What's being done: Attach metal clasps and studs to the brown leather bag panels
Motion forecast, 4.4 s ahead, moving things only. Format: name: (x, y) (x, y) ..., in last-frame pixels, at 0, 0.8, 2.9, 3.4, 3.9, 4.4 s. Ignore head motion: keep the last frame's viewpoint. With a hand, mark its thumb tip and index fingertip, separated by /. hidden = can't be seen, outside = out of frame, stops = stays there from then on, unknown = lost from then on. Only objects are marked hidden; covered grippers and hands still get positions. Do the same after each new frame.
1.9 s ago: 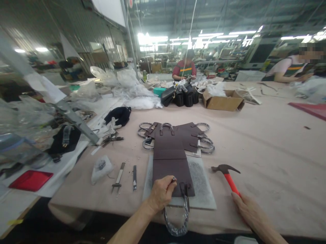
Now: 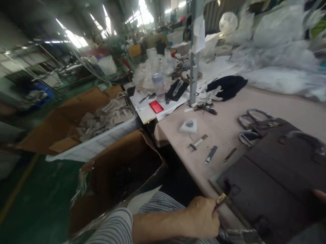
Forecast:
brown leather bag panel with handles: (278, 186) (154, 155) (119, 162) (120, 165) hidden hidden
brown leather bag panel with handles: (320, 170) (320, 170) (320, 170) (320, 170) (320, 170) (310, 167)
left hand: (214, 215)/(213, 216) (115, 178)/(120, 176) (121, 164)/(122, 167) unknown

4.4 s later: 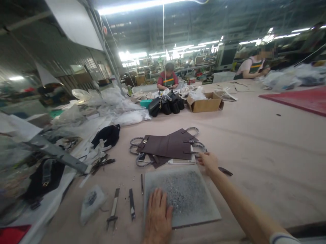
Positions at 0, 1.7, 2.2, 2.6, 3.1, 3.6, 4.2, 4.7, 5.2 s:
brown leather bag panel with handles: (167, 145) (219, 193) (174, 167) (180, 168) (177, 167) stops
two-pronged metal punch: (114, 208) (114, 208) (114, 208) (114, 208) (114, 208) (114, 208) (112, 202) (141, 199) (141, 209)
left hand: (165, 204)/(166, 193) (162, 237)/(166, 241) (197, 222)/(198, 219) (213, 242)/(210, 223) (210, 242)/(205, 228) (163, 217)/(166, 215) (113, 209)/(110, 210) (146, 203)/(144, 200) (150, 208)/(150, 202)

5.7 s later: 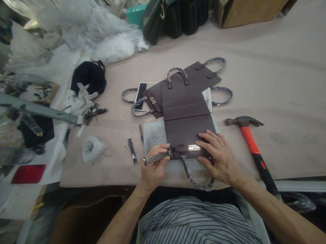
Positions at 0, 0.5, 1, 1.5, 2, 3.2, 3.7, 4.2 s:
claw hammer with red and black handle: (253, 146) (253, 146) (253, 146) (253, 146) (253, 146) (261, 147) outside (236, 167)
two-pronged metal punch: (157, 157) (160, 155) (159, 159) (162, 154) (167, 152) (174, 148) (176, 144) (177, 147)
left hand: (168, 155)/(167, 152) (170, 153)/(170, 151) (169, 154)/(170, 153) (171, 152)/(172, 150) (174, 150)/(176, 149) (175, 152)/(179, 150) stops
right hand: (199, 156)/(196, 143) (199, 156)/(196, 144) (199, 155)/(196, 143) (199, 155)/(197, 143) (200, 155)/(197, 144) (252, 150)/(255, 153) (288, 178)/(290, 185) (254, 184)/(270, 192)

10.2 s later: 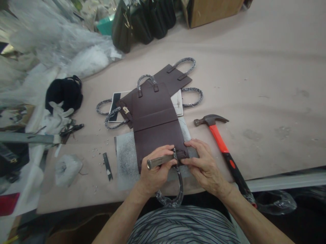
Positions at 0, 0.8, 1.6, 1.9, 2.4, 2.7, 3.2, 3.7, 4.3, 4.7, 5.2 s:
two-pronged metal punch: (161, 161) (163, 161) (166, 161) (166, 163) (169, 157) (168, 155) (170, 154) (169, 154) (170, 170) stops
left hand: (174, 158)/(175, 156) (175, 158)/(177, 157) (175, 159)/(179, 158) (176, 159)/(179, 159) (176, 157)/(181, 156) (176, 156)/(179, 155) (176, 156)/(179, 154) (176, 157)/(179, 154) (175, 164)/(179, 163) stops
right hand: (193, 164)/(182, 164) (193, 163)/(183, 163) (193, 163)/(183, 163) (193, 163)/(184, 163) (193, 162)/(184, 163) (193, 162)/(186, 159) (226, 154)/(228, 150) (227, 154)/(227, 152) (187, 143)/(189, 145) (180, 144)/(183, 144) (178, 146)/(180, 144)

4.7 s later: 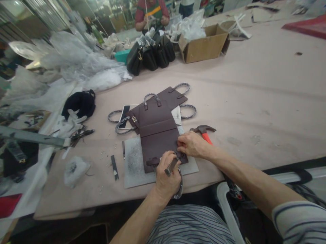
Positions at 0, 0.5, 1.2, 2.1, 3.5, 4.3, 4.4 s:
claw hammer with red and black handle: (210, 142) (210, 142) (210, 142) (210, 142) hidden (222, 149) (222, 149)
two-pronged metal punch: (172, 166) (172, 164) (173, 160) (179, 155) (179, 154) (179, 156) (180, 158)
right hand: (179, 148)/(181, 147) (178, 149)/(180, 147) (184, 147)/(182, 144) (197, 144)/(196, 141) unknown

